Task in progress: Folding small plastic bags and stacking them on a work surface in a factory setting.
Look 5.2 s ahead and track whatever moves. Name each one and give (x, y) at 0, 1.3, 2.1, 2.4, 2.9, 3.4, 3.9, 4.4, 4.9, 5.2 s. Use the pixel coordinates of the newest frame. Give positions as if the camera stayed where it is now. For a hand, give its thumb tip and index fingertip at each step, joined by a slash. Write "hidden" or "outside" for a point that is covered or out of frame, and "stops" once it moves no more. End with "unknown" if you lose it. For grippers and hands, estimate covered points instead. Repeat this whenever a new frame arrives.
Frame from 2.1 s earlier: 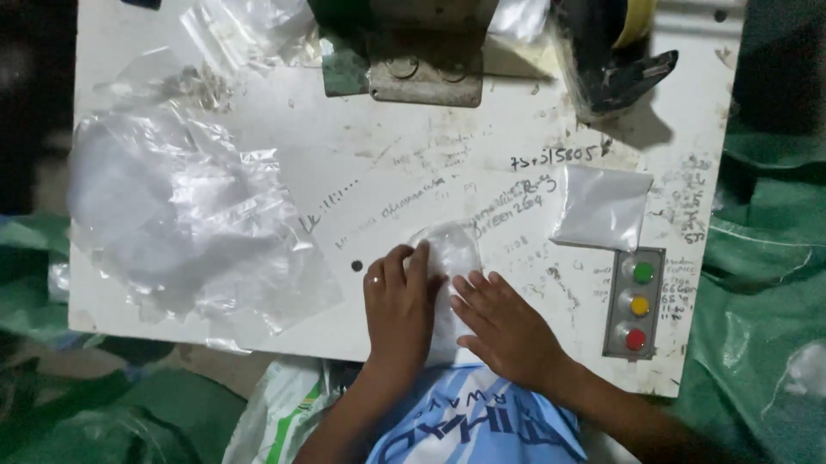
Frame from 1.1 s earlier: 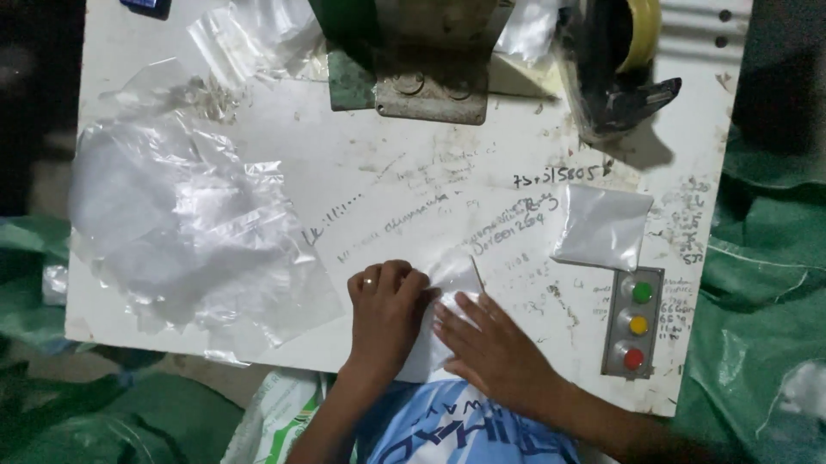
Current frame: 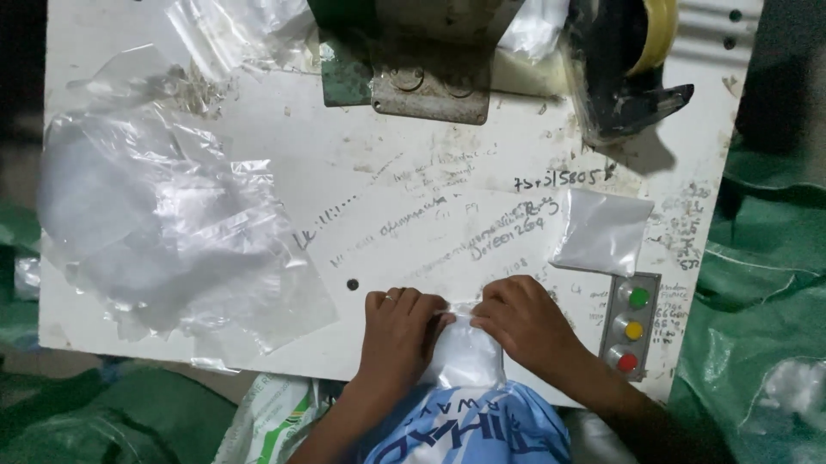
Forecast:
folded packet of plastic bags: (465, 348) (434, 307) (451, 284) (507, 315) (485, 326) (596, 228) (769, 226) hidden hidden hidden
folded packet of plastic bags: (603, 232) (603, 232) (603, 232) (603, 232) (603, 232) (596, 251) (764, 236) hidden hidden hidden
left hand: (450, 312)/(440, 310) (410, 328)/(403, 329) (481, 331)/(479, 330) (486, 339)/(481, 336) (463, 318)/(456, 296) (461, 326)/(456, 308) (460, 319)/(459, 307) (472, 238)/(478, 207) (471, 236)/(467, 194) (472, 239)/(467, 195)
right hand: (473, 321)/(476, 311) (687, 113)/(696, 111) (515, 307)/(516, 330) (503, 320)/(511, 332) (489, 314)/(502, 283) (603, 233)/(630, 202) (793, 250)/outside (495, 249)/(492, 230) (480, 228)/(474, 222) (480, 229)/(477, 219)

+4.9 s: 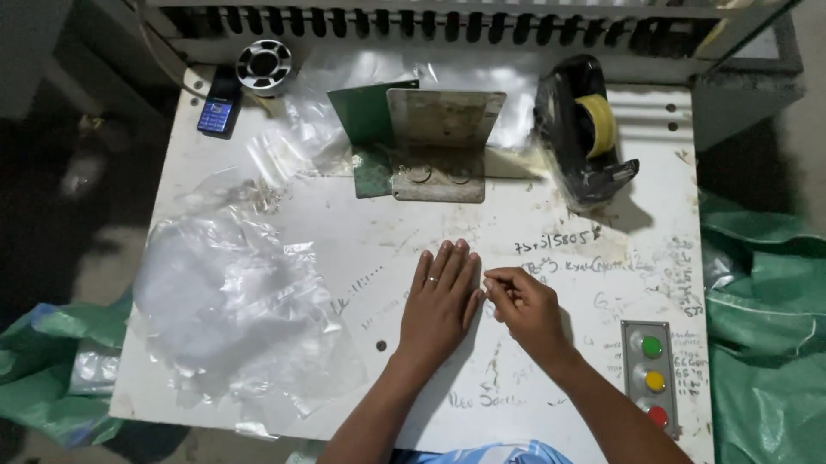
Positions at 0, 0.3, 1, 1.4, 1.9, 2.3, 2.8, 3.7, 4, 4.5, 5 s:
bunch of small clear plastic bags: (514, 106) (514, 106) (508, 102) (507, 71) (595, 260) (575, 328) outside (507, 406) (516, 395) (471, 417) (483, 402)
bunch of small clear plastic bags: (299, 135) (299, 135) (321, 113) (275, 78) (444, 302) (429, 285) stops
single clear plastic bag: hidden hidden hidden hidden hidden hidden hidden hidden (338, 368) (377, 375) (423, 360)
left hand: (484, 292)/(477, 257) (485, 294)/(478, 258) (310, 72)/(294, 116) (302, 83)/(283, 88) (438, 285)/(413, 240) (539, 315)/(553, 353) outside/(507, 447) (425, 420)/(424, 416) (321, 379)/(322, 384) (419, 398)/(408, 405) (459, 386)/(459, 395)
right hand: (491, 284)/(485, 279) (491, 285)/(488, 277) (525, 87)/(516, 103) (501, 96)/(520, 89) (603, 267)/(629, 238) (577, 343)/(605, 321) outside/(517, 443) (489, 428)/(492, 405) (507, 423)/(509, 370) (478, 419)/(473, 393) (488, 437)/(452, 385)

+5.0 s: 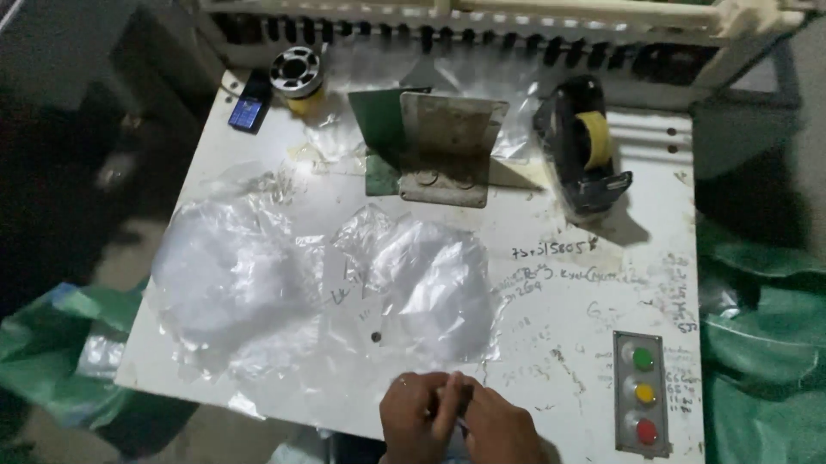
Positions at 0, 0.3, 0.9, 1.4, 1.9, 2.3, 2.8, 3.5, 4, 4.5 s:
bunch of small clear plastic bags: (469, 393) (474, 383) (531, 364) (520, 383) (512, 426) (521, 422) (528, 343) (532, 347) (568, 381) (624, 293)
single clear plastic bag: (413, 345) (439, 339) (542, 352) (530, 367) (517, 415) (525, 412) (534, 340) (535, 341) (570, 376) hidden
left hand: (445, 371)/(444, 381) (474, 369)/(469, 366) (533, 395)/(546, 365) (516, 368)/(515, 352) (509, 383)/(504, 365) (517, 394)/(511, 386) (541, 376)/(535, 378) (559, 375)/(557, 380) (521, 354)/(516, 344) (401, 325)/(387, 313)
right hand: (472, 433)/(440, 377) (485, 381)/(486, 354) (562, 377)/(557, 364) (512, 441)/(513, 391) (531, 400)/(531, 386) (548, 385)/(547, 372) (608, 152)/(610, 177) (591, 344)/(607, 375) (595, 370)/(603, 373) (458, 312)/(490, 282)

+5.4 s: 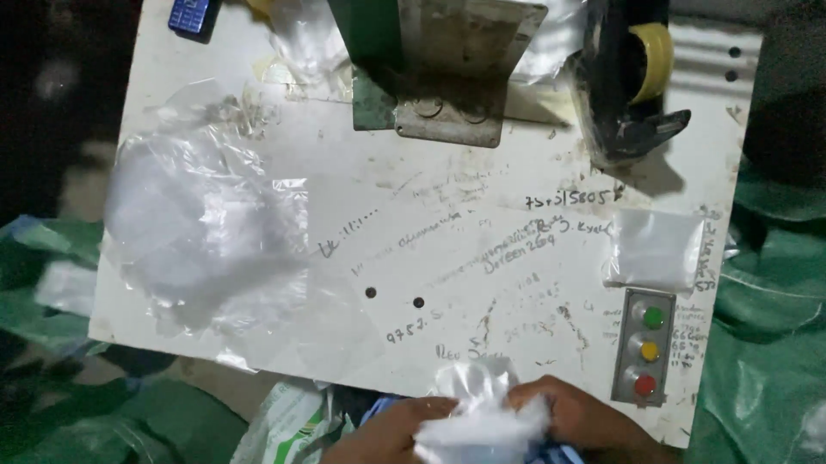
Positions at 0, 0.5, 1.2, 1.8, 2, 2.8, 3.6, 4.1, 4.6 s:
bunch of small clear plastic bags: (478, 419) (478, 386) (480, 407) (455, 353) (491, 331) (463, 341) (465, 347) (496, 288) (473, 284)
single clear plastic bag: hidden hidden hidden (313, 329) (328, 326) (419, 356) (436, 310) (488, 288) (478, 277)
left hand: (459, 406)/(476, 401) (480, 423)/(464, 426) (472, 430)/(459, 399) (407, 374)/(407, 356) (357, 364)/(345, 359) (388, 313)/(418, 328) (472, 339)/(461, 343) (489, 331)/(485, 320) (481, 323)/(470, 291)
right hand: (508, 417)/(498, 410) (510, 411)/(517, 339) (501, 420)/(479, 393) (445, 370)/(448, 338) (473, 343)/(481, 315) (456, 348)/(455, 332) (473, 363)/(462, 340) (534, 299)/(539, 279) (489, 296)/(488, 276)

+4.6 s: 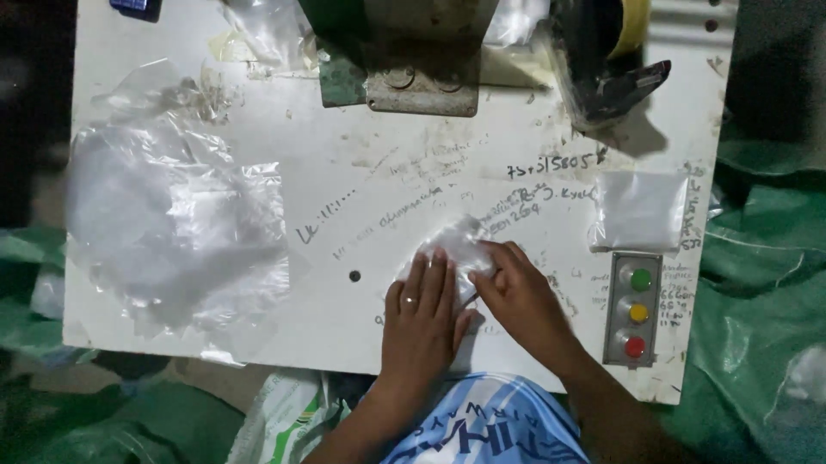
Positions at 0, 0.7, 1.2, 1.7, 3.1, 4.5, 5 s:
bunch of small clear plastic bags: (639, 210) (639, 210) (639, 210) (639, 210) (639, 210) (639, 210) (633, 232)
bunch of small clear plastic bags: (454, 260) (459, 310) (472, 329) (450, 297) (440, 285) (525, 329) (630, 214)
single clear plastic bag: (457, 253) (460, 298) (474, 322) (451, 295) hidden hidden hidden
left hand: (463, 299)/(451, 268) (449, 289)/(451, 287) (461, 309)/(453, 297) (434, 273)/(434, 266) (415, 315)/(409, 320) (485, 308)/(473, 305) (475, 291)/(477, 284)
right hand: (471, 272)/(469, 252) (472, 347)/(469, 307) (486, 313)/(487, 297) (459, 343)/(457, 291) (682, 39)/(686, 56) (519, 314)/(514, 282) (623, 220)/(640, 185)

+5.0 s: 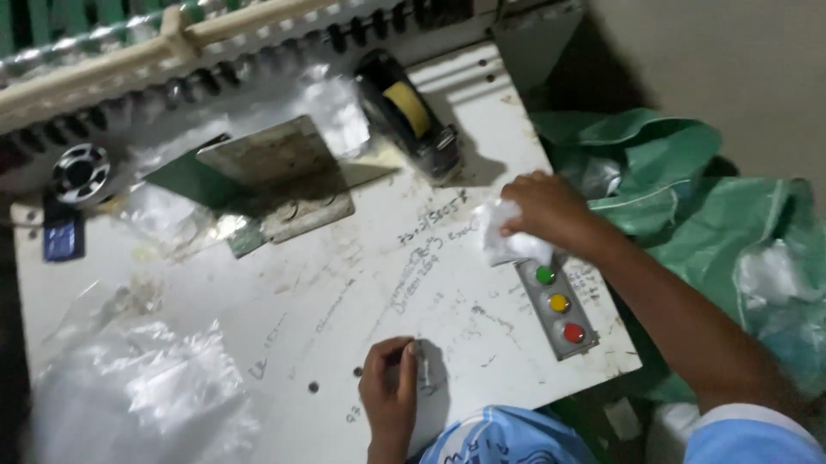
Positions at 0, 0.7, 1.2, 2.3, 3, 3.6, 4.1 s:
bunch of small clear plastic bags: (333, 113) (333, 113) (333, 113) (333, 113) (333, 113) (327, 113) (397, 179)
bunch of small clear plastic bags: (168, 213) (168, 213) (168, 213) (168, 213) (168, 213) (132, 180) (223, 292)
left hand: (408, 349)/(409, 342) (411, 344)/(412, 341) (362, 303)/(334, 273) (150, 268)/(139, 270) (56, 153)/(104, 174) (147, 154)/(142, 175) (214, 290)/(186, 272)
right hand: (505, 234)/(504, 202) (603, 184)/(615, 177) (387, 305)/(377, 265) (385, 307)/(372, 268) (397, 177)/(398, 166) (310, 104)/(343, 111) (415, 191)/(439, 162)

